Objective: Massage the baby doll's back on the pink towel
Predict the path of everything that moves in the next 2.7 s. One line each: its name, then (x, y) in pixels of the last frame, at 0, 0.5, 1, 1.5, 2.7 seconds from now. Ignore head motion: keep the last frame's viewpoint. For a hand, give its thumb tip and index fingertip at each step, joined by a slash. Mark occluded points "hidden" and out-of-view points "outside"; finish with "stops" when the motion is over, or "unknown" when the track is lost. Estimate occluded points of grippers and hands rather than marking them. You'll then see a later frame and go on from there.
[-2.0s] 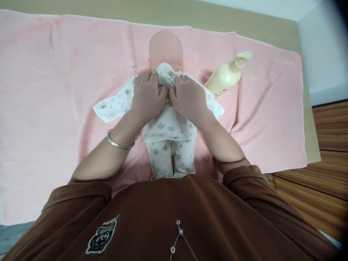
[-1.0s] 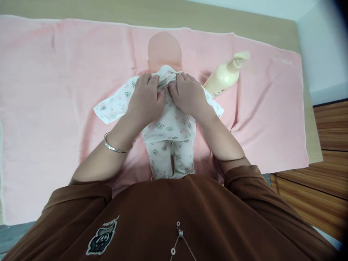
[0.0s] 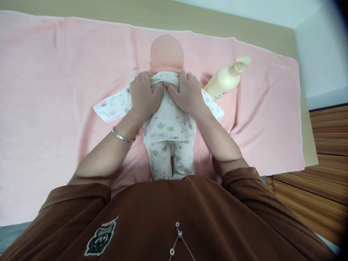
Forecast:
right hand: (169, 83)/(178, 81) (169, 93)/(166, 71) (172, 93)/(163, 69) (169, 95)/(162, 77) (244, 48)/(246, 23)

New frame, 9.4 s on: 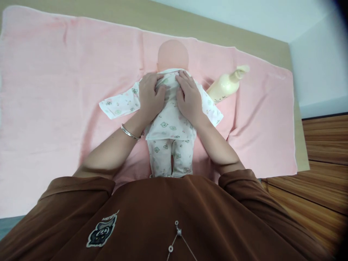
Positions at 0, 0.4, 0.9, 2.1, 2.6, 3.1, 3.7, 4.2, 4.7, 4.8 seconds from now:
left hand: (166, 84)/(167, 81) (162, 86)/(165, 81) (164, 88)/(166, 82) (168, 87)/(167, 81) (173, 92)/(170, 82) (176, 95)/(171, 80) (179, 96)/(174, 86) (173, 100)/(172, 82) stops
right hand: (178, 86)/(174, 77) (172, 91)/(173, 73) (173, 90)/(175, 73) (173, 101)/(167, 83) (175, 98)/(177, 79) (181, 91)/(184, 77) (181, 93)/(185, 79) (182, 87)/(184, 75) (182, 83)/(183, 76) (181, 86)/(185, 75)

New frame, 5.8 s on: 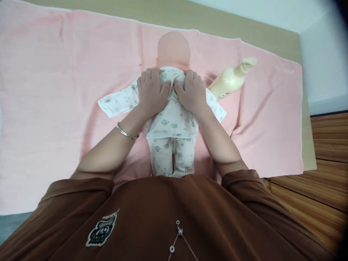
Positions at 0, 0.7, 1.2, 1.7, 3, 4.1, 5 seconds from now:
left hand: (167, 82)/(164, 73) (182, 88)/(181, 82) (175, 81)/(172, 71) (169, 78)/(171, 72) (167, 80)/(166, 73) (175, 89)/(178, 77) (167, 76)/(170, 79)
right hand: (177, 79)/(182, 80) (179, 79)/(185, 80) (176, 83)/(179, 81) (174, 92)/(180, 76) (173, 85)/(180, 81) (174, 83)/(182, 81) (174, 98)/(176, 76)

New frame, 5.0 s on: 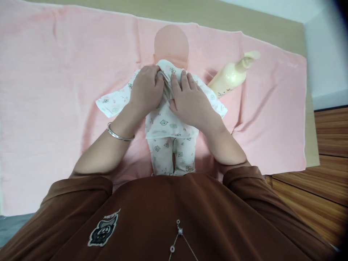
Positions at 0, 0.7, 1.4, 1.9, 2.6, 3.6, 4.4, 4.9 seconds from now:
baby doll in white patterned pajamas: (171, 106) (171, 105) (171, 104) (171, 105) (171, 106) (171, 103) (171, 104) (180, 108)
left hand: (164, 73)/(168, 76) (161, 71)/(166, 72) (164, 77)/(162, 70) (166, 80)/(162, 73) (162, 79)/(161, 74) (161, 80)/(161, 73) (160, 76)/(161, 73) (168, 30)/(199, 43)
right hand: (173, 96)/(174, 73) (168, 89)/(170, 70) (173, 82)/(176, 75) (172, 76)/(179, 77) (172, 82)/(177, 76) (172, 90)/(165, 72) (166, 93)/(172, 71) (233, 62)/(240, 22)

